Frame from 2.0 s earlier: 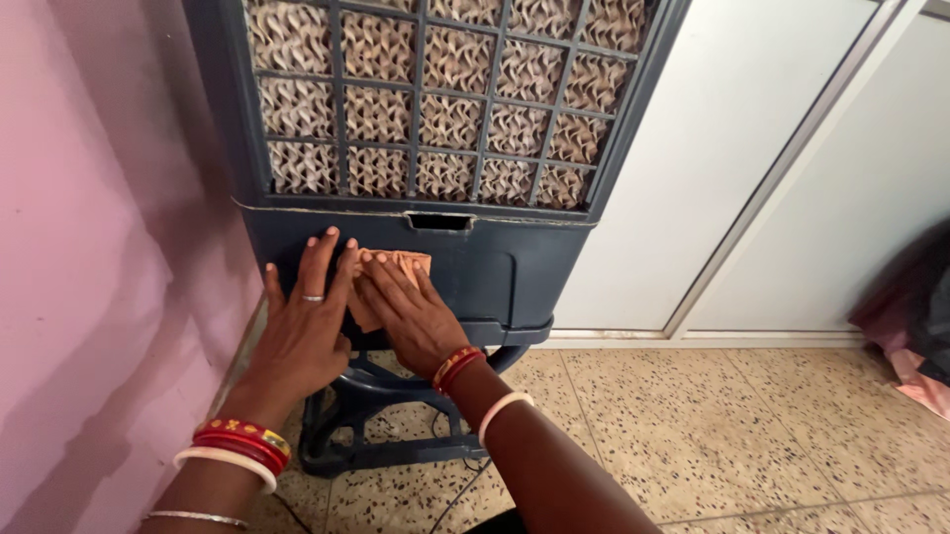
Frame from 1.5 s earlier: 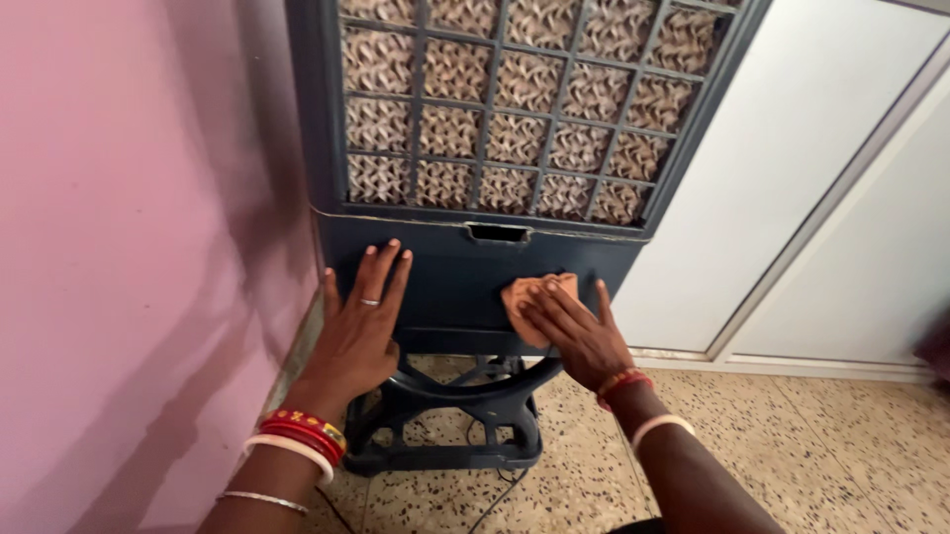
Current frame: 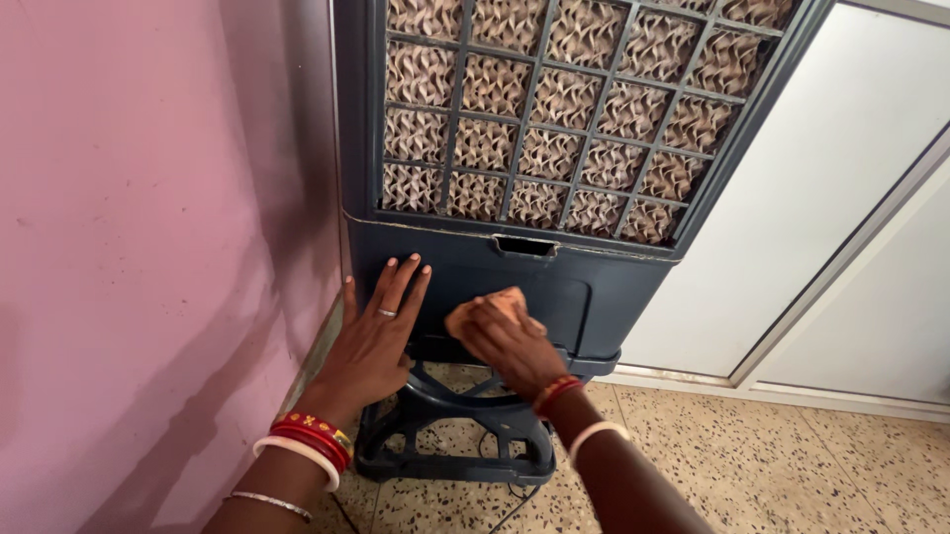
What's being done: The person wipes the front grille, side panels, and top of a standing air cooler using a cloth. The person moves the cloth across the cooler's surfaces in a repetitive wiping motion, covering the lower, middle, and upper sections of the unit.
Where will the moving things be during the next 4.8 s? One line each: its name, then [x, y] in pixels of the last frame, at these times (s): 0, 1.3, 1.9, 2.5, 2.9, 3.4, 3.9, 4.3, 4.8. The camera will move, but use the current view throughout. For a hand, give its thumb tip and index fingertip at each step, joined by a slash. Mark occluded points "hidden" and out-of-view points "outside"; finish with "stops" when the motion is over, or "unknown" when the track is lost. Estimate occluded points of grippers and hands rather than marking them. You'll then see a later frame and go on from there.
orange cloth: [485, 316] [449, 324] [552, 323] [457, 307] [555, 313] [490, 303] [522, 299] [565, 288] [462, 287]
left hand: [396, 357]/[429, 265] [399, 347]/[436, 262] [408, 352]/[443, 262] [400, 360]/[436, 270] [397, 356]/[435, 265] [389, 356]/[423, 265] [395, 355]/[428, 262] [397, 351]/[428, 258] [377, 350]/[407, 258]
right hand: [503, 348]/[458, 323] [454, 354]/[421, 327] [569, 351]/[537, 318] [459, 333]/[433, 301] [583, 335]/[539, 305] [505, 322]/[483, 287] [544, 325]/[505, 288] [569, 315]/[562, 275] [464, 318]/[454, 277]

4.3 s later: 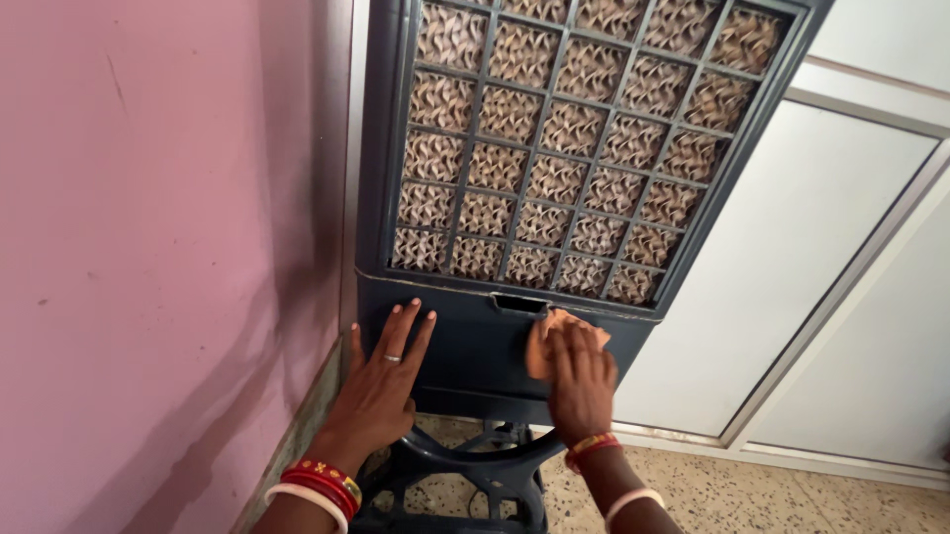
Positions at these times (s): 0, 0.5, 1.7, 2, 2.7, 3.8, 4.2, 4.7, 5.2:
orange cloth: [563, 341] [464, 338] [424, 318] [412, 365] [415, 323] [525, 388] [428, 383] [524, 403] [508, 391]
left hand: [400, 399]/[434, 310] [381, 398]/[414, 310] [380, 391]/[383, 304] [374, 396]/[391, 299] [383, 383]/[387, 295] [391, 396]/[414, 308] [390, 394]/[420, 310] [401, 401]/[436, 315] [399, 402]/[440, 316]
right hand: [567, 368]/[560, 328] [465, 368]/[456, 327] [435, 349]/[411, 311] [417, 395]/[385, 370] [395, 363]/[382, 336] [538, 410]/[500, 386] [433, 416]/[395, 401] [551, 432]/[504, 423] [535, 423]/[485, 412]

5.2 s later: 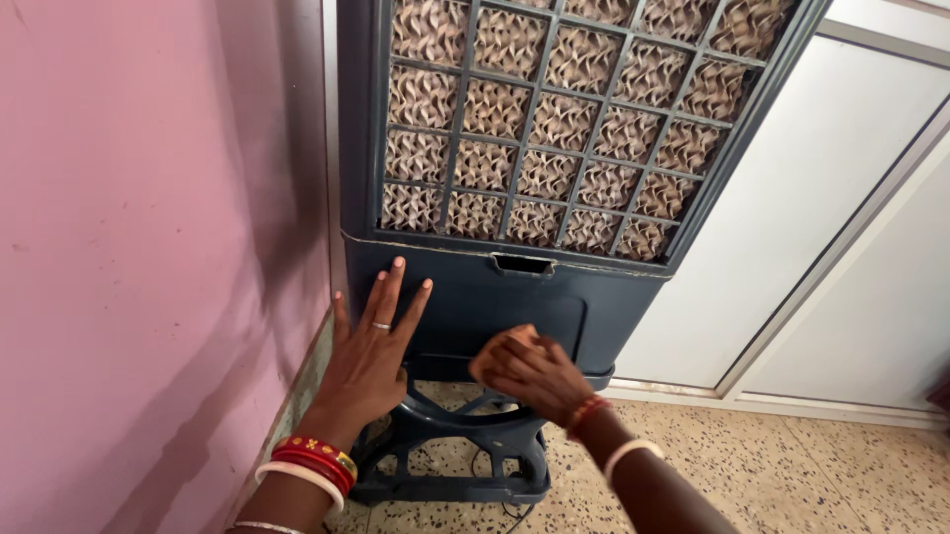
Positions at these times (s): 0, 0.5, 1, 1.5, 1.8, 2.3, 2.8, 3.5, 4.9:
orange cloth: [503, 353] [509, 320] [525, 327] [453, 343] [453, 336] [514, 321] [556, 311] [564, 305] [608, 277]
left hand: [391, 369]/[430, 279] [398, 371]/[437, 281] [399, 373]/[438, 281] [397, 373]/[433, 282] [407, 372]/[440, 282] [440, 367]/[480, 282] [454, 367]/[496, 281] [476, 369]/[512, 278] [513, 369]/[528, 307]
right hand: [531, 384]/[480, 375] [530, 350]/[487, 314] [543, 350]/[502, 313] [461, 373]/[426, 347] [461, 360]/[423, 340] [531, 351]/[490, 321] [573, 337]/[538, 305] [577, 338]/[551, 304] [597, 304]/[613, 261]

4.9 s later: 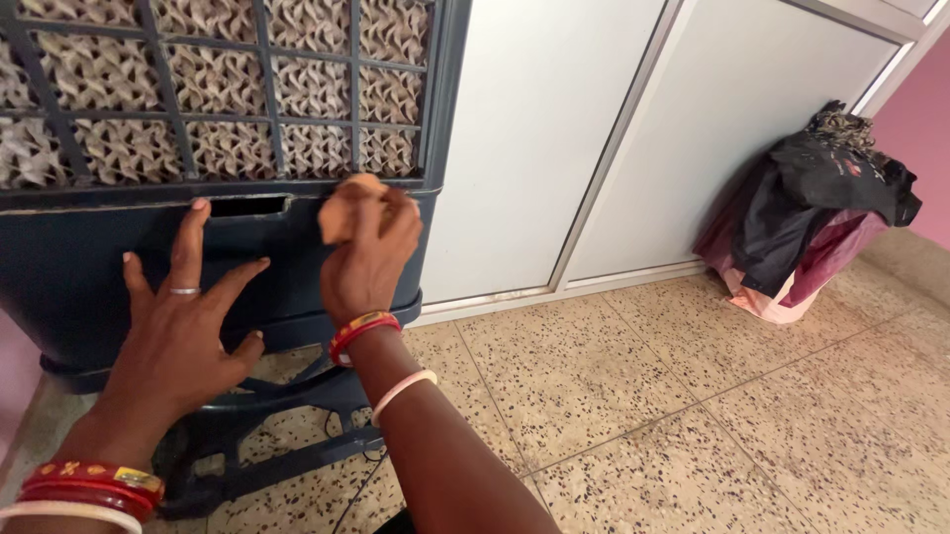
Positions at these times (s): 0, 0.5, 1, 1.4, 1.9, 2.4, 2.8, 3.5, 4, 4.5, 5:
orange cloth: [355, 209] [414, 201] [351, 200] [274, 205] [407, 162] [325, 167] [275, 141] [334, 139] [235, 157] [143, 94] [85, 109]
left hand: [261, 344]/[264, 264] [264, 331]/[228, 226] [237, 332]/[207, 208] [231, 336]/[198, 210] [223, 337]/[212, 221] [216, 341]/[200, 220] [236, 336]/[207, 213] [237, 337]/[213, 215] [236, 340]/[212, 223] [131, 298]/[18, 174] [91, 280]/outside
right hand: [352, 243]/[353, 189] [401, 231]/[417, 182] [349, 234]/[336, 191] [289, 248]/[252, 187] [415, 216]/[418, 152] [342, 217]/[319, 151] [289, 194]/[248, 116] [350, 197]/[333, 118] [281, 208]/[220, 129] [193, 161]/[110, 64] [140, 180]/[41, 90]

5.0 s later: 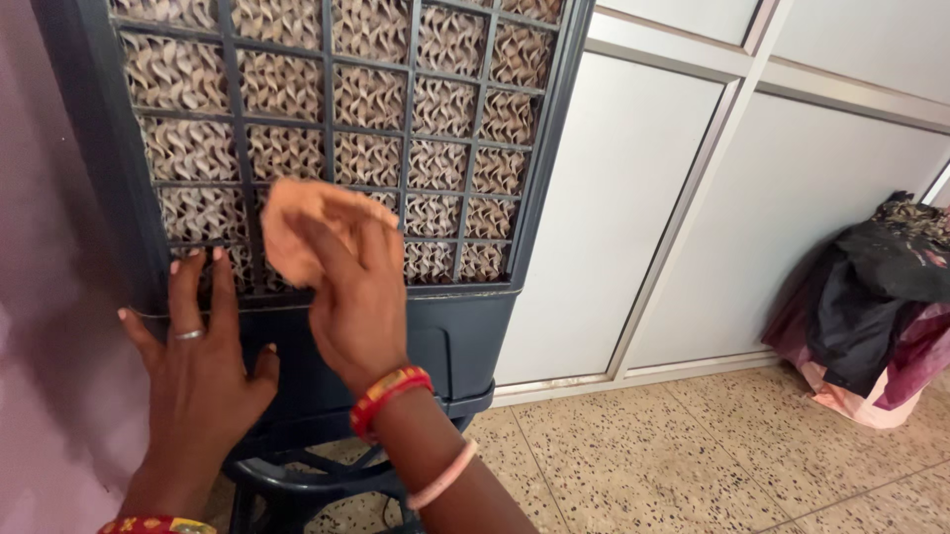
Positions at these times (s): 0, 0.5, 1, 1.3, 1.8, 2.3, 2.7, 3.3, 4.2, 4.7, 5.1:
orange cloth: [316, 230] [297, 279] [245, 152] [244, 200] [269, 199] outside [239, 118] [178, 12] [330, 194] [352, 75] [323, 211]
left hand: [274, 349]/[217, 258] [228, 257]/[123, 128] [233, 267]/[137, 141] [230, 271]/[142, 142] [232, 282]/[159, 151] [231, 282]/[155, 152] [224, 282]/[151, 158] [212, 279]/[104, 148] [261, 311]/[226, 181] [273, 307]/[242, 186] [284, 316]/[272, 197]
right hand: [337, 276]/[298, 220] [317, 309]/[269, 262] [279, 206]/[216, 141] [269, 233]/[210, 195] [309, 240]/[245, 193] outside [286, 163]/[203, 96] [239, 74]/outside [355, 235]/[302, 188] [372, 119]/[327, 65] [330, 240]/[297, 226]

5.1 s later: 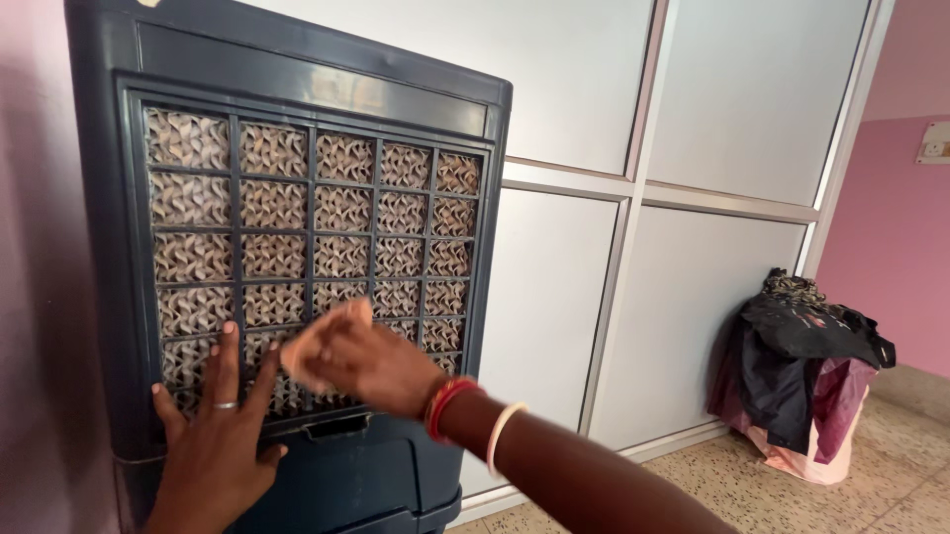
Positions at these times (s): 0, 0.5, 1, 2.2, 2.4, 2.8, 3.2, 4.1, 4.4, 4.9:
orange cloth: [324, 343] [394, 250] [389, 260] [422, 272] [423, 339] [419, 272] [420, 384] [405, 290] [347, 242] [317, 265]
left hand: [286, 446]/[276, 337] [286, 449]/[288, 339] [284, 453]/[282, 346] [291, 459]/[279, 347] [292, 460]/[281, 346] [283, 465]/[276, 351] [284, 469]/[275, 353] [275, 469]/[267, 357] [274, 469]/[263, 351] [250, 424]/[241, 337]
right hand: [331, 367]/[303, 359] [410, 276]/[375, 245] [398, 285]/[362, 260] [451, 305]/[409, 265] [447, 358]/[403, 345] [437, 296]/[404, 266] [448, 393]/[403, 387] [417, 309]/[389, 283] [374, 275]/[335, 231] [337, 292]/[293, 261]

